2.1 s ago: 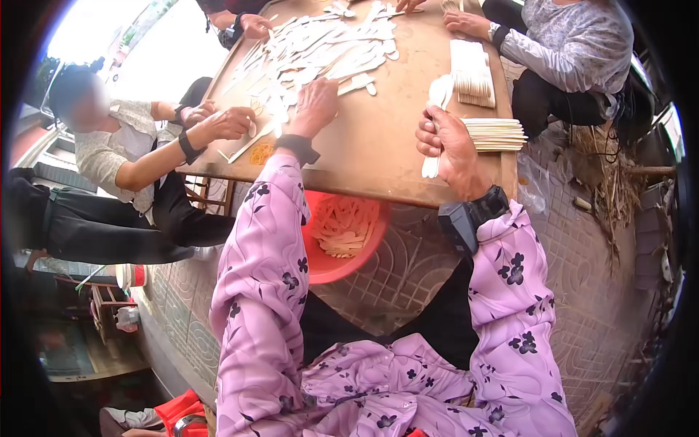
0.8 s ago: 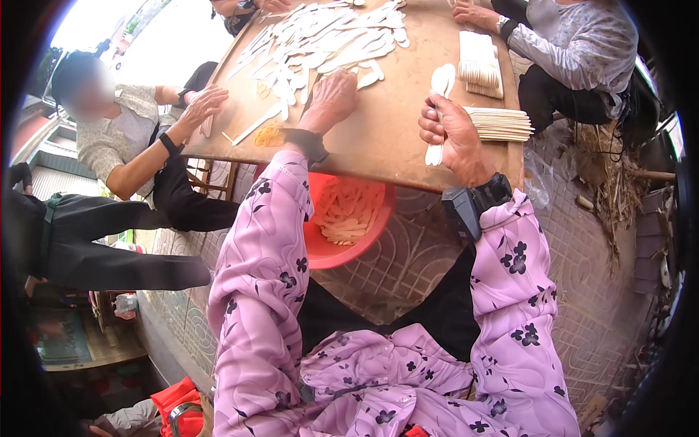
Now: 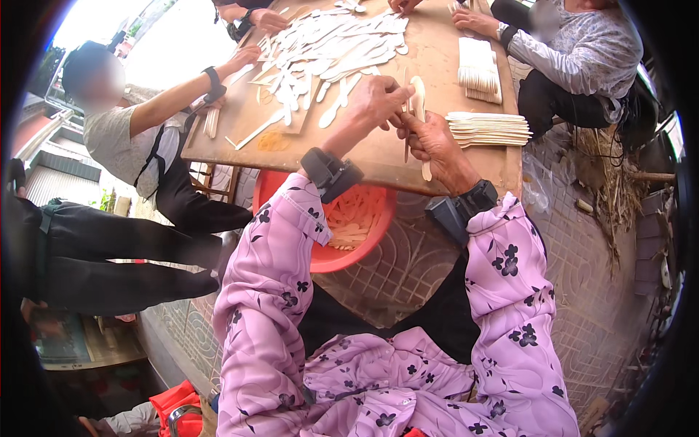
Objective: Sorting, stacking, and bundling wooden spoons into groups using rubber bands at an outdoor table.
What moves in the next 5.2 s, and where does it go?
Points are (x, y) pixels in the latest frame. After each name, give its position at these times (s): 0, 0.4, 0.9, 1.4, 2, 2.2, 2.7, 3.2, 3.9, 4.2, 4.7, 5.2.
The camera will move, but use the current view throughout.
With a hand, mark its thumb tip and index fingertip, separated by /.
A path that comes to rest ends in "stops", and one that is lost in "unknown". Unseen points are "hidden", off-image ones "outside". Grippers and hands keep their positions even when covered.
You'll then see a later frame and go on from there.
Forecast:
bunch of wooden spoons: (418, 126) (427, 121) (411, 122) (430, 114) (431, 115) (424, 108) (403, 112) (384, 123) (371, 144) (367, 144) (417, 88) (415, 93)
wooden spoon: hidden hidden hidden hidden (336, 87) (358, 112) (350, 137) (333, 146) (327, 169) (321, 170) hidden hidden
left hand: (404, 96)/(397, 104) (344, 72)/(345, 70) (386, 117)/(390, 113) (324, 87)/(323, 83) (330, 118)/(323, 122) (336, 136)/(332, 140) (325, 158)/(318, 161) (307, 168)/(306, 172) (303, 183)/(302, 185) (299, 188)/(304, 192) (283, 143)/(280, 141) (320, 57)/(321, 56)
right hand: (401, 111)/(398, 117) (417, 104)/(407, 115) (403, 106)/(395, 117) (417, 107)/(420, 110) (415, 104)/(417, 111) (408, 94)/(396, 99) (388, 103)/(384, 115) (371, 117)/(367, 126) (357, 144)/(356, 151) (351, 145)/(353, 156) (401, 76)/(391, 87) (404, 83)/(395, 90)

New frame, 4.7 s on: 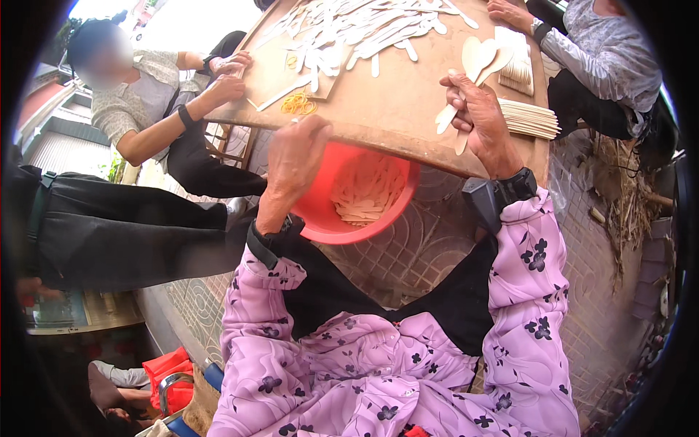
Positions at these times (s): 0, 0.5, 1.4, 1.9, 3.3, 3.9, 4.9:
bunch of wooden spoons: (469, 87) (466, 93) (459, 103) (461, 100) (470, 105) (470, 100) (470, 100)
left hand: (326, 129)/(323, 127) (369, 49)/(369, 48) (372, 64)/(372, 60) (399, 97)/(393, 95) (444, 107)/(432, 105) (358, 51)/(355, 52) (385, 50)/(380, 48)
right hand: (454, 73)/(442, 84) (456, 81)/(446, 88) (441, 93)/(442, 98) (452, 87)/(442, 95) (458, 87)/(455, 92) (449, 87)/(454, 94) (457, 82)/(453, 93)

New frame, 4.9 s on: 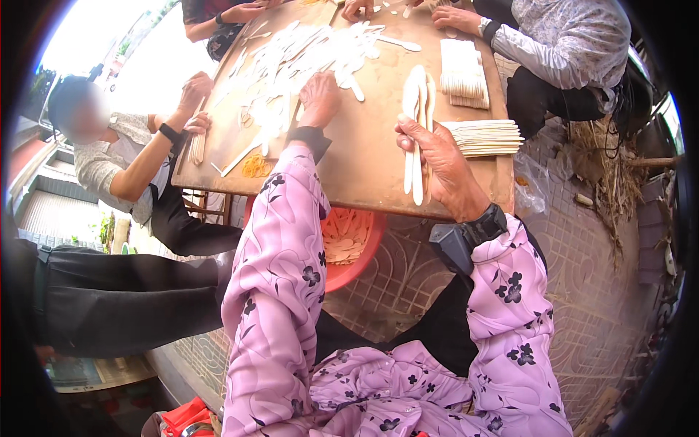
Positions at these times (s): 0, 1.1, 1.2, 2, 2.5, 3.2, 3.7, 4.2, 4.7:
wooden spoon: hidden (347, 117) (347, 116) (353, 134) (356, 116) hidden hidden hidden hidden
pair of wooden spoons: hidden hidden hidden hidden hidden hidden hidden (338, 112) (338, 142)
left hand: (331, 85)/(327, 84) (342, 129)/(329, 130) (338, 129)/(325, 129) (366, 73)/(367, 84) (349, 118)/(346, 120) (319, 130)/(310, 130) (342, 99)/(329, 97) (323, 115)/(322, 117) (317, 139)/(321, 134)
right hand: (402, 116)/(399, 127) (407, 118)/(404, 128) (407, 118)/(404, 127) (389, 120)/(390, 121) (411, 111)/(401, 116) (409, 112)/(412, 122) (413, 112)/(408, 118) (412, 108)/(405, 114) (412, 115)/(411, 124)

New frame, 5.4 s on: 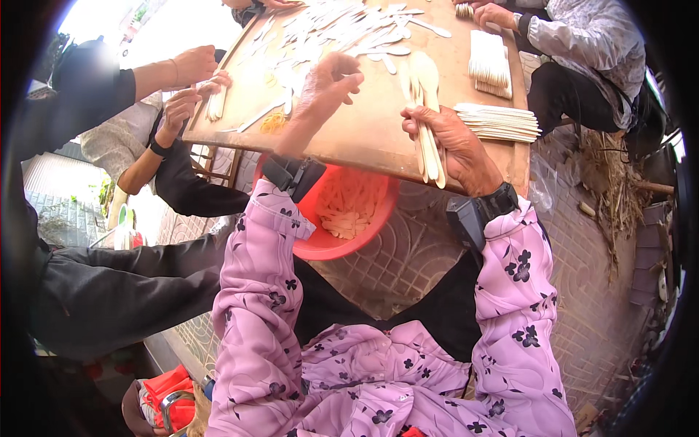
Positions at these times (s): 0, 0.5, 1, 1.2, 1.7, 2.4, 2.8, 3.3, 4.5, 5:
bunch of wooden spoons: (425, 116) (447, 109) (445, 107) (448, 107) (443, 108) (447, 110) (451, 110) (449, 112) (444, 108) (442, 108)
left hand: (366, 82)/(365, 72) (355, 58)/(350, 56) (333, 70)/(335, 72) (357, 72)/(359, 73) (366, 74)/(361, 75) (380, 71)/(367, 74) (368, 80)/(360, 87) (369, 99)/(357, 94) (341, 47)/(339, 43) (337, 80)/(334, 86)
right hand: (407, 112)/(400, 119) (438, 96)/(427, 101) (434, 91)/(427, 99) (438, 90)/(431, 96) (431, 91)/(429, 100) (437, 90)/(438, 99) (434, 93)/(438, 102) (434, 95)/(435, 104) (429, 100)/(427, 101) (427, 97)/(428, 103)

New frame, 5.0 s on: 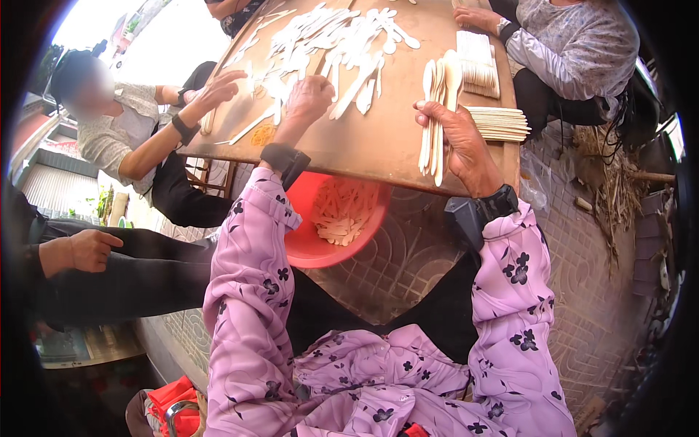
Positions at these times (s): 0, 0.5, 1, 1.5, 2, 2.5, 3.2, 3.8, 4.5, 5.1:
bunch of wooden spoons: (438, 116) (442, 117) (432, 119) (430, 114) (410, 112) (413, 98) (408, 114) (399, 117) (445, 145) (486, 175)
left hand: (331, 89)/(328, 96) (346, 102)/(336, 99) (368, 108)/(357, 105) (419, 136)/(399, 126) (437, 97)/(429, 59) (428, 62)/(430, 61) (430, 94)/(430, 76) (421, 106)/(422, 96) (433, 145)/(428, 133) (460, 176)/(466, 165)
right hand: (422, 104)/(423, 111) (427, 101)/(428, 112) (417, 103)/(411, 106) (418, 104)/(407, 102) (391, 121)/(390, 119) (391, 110)/(390, 110) (391, 123)/(384, 127) (388, 129)/(380, 129) (453, 165)/(454, 145) (493, 186)/(499, 166)

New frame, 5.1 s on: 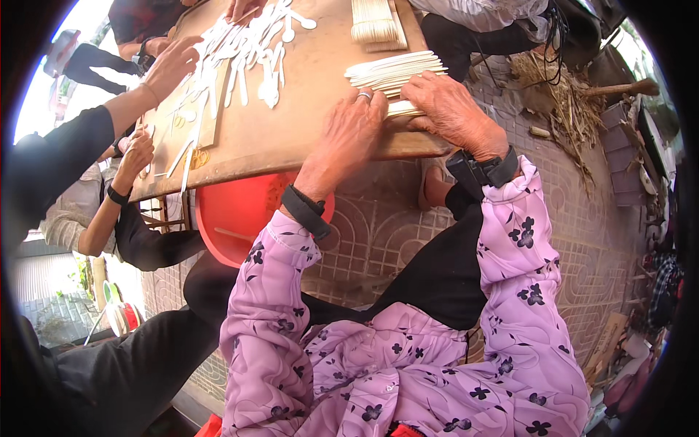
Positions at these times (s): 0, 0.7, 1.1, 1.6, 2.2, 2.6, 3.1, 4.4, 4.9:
bunch of wooden spoons: (402, 109) (405, 110) (400, 112) (396, 108) (399, 105) (398, 109) (400, 110) (440, 123) (440, 123)
left hand: (375, 119)/(375, 106) (389, 126)/(379, 109) (391, 127)/(376, 110) (383, 123)/(377, 105) (390, 123)/(380, 104) (388, 125)/(378, 105) (402, 128)/(386, 104) (290, 77)/(289, 76) (289, 101)/(286, 100)
right hand: (415, 119)/(412, 97) (421, 118)/(418, 99) (418, 122)/(415, 100) (415, 119)/(412, 96) (419, 115)/(418, 91) (418, 119)/(417, 95) (411, 114)/(406, 85) (384, 84)/(388, 72) (388, 87)/(392, 75)

